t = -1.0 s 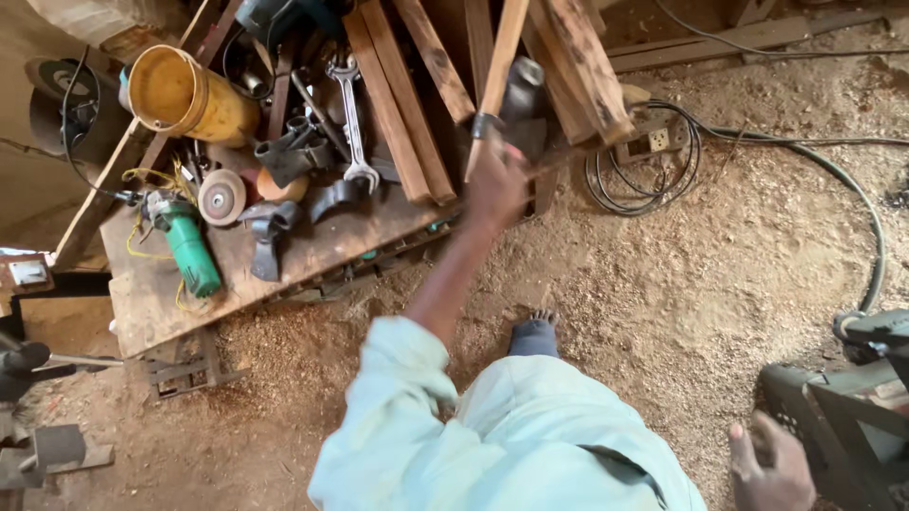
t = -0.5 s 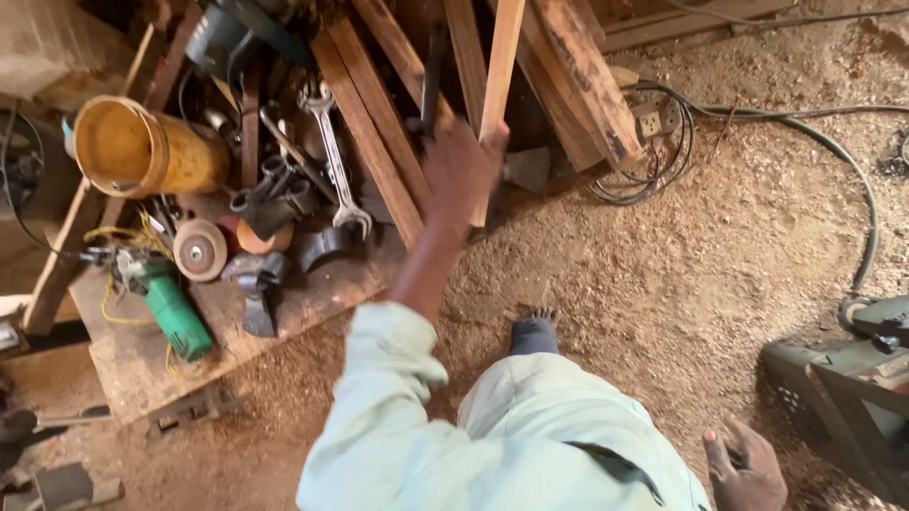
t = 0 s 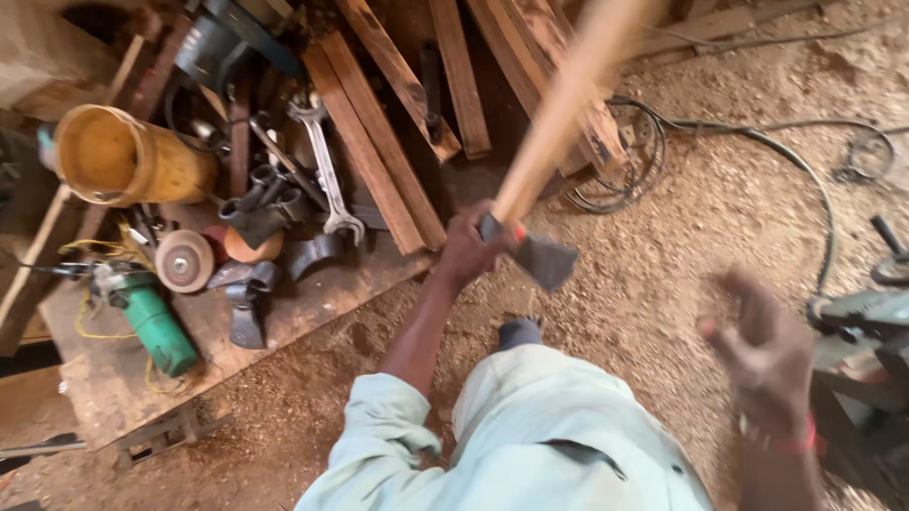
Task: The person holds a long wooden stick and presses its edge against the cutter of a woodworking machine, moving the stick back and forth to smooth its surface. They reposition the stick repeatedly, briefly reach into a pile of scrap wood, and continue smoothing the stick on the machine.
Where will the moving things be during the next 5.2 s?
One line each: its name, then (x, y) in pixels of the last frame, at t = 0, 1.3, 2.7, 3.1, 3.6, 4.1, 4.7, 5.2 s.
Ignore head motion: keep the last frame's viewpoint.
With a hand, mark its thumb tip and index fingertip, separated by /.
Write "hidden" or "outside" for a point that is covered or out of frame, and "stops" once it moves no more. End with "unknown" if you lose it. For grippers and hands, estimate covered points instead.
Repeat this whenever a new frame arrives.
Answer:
long pale wooden stick: (565, 106) (804, 249) (853, 474) outside outside outside outside outside
dark metal adze head: (537, 255) (654, 244) hidden hidden hidden hidden hidden hidden
left hand: (518, 236)/(510, 220) (674, 294)/(656, 280) (883, 476)/(869, 448) outside outside outside outside outside
right hand: (699, 319)/(729, 265) (855, 247)/(870, 214) outside outside outside outside outside outside

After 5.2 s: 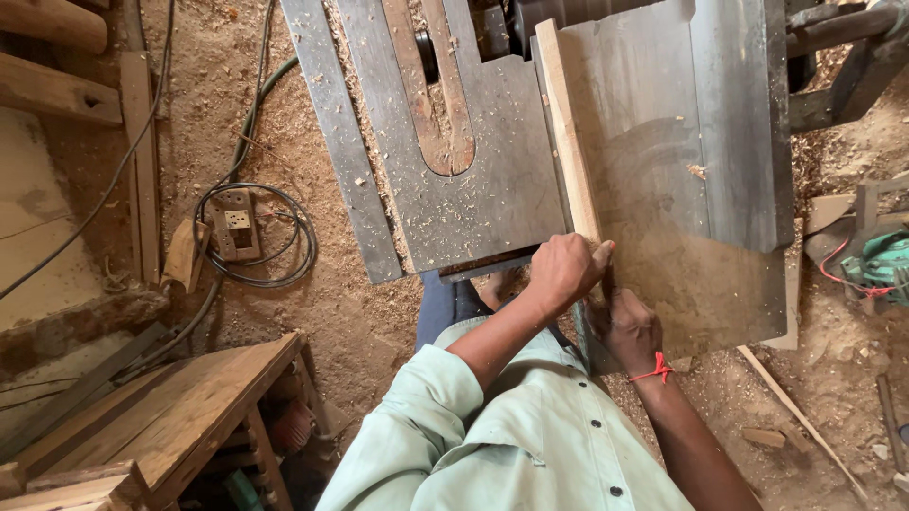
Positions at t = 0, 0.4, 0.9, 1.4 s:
long pale wooden stick: (574, 168) (602, 198) (602, 179) (596, 155)
left hand: (612, 245)/(582, 264) (634, 280)/(606, 294) (641, 263)/(612, 278) (630, 240)/(612, 258)
right hand: (591, 305)/(607, 267) (628, 326)/(611, 325) (626, 318)/(622, 295) (612, 292)/(622, 255)

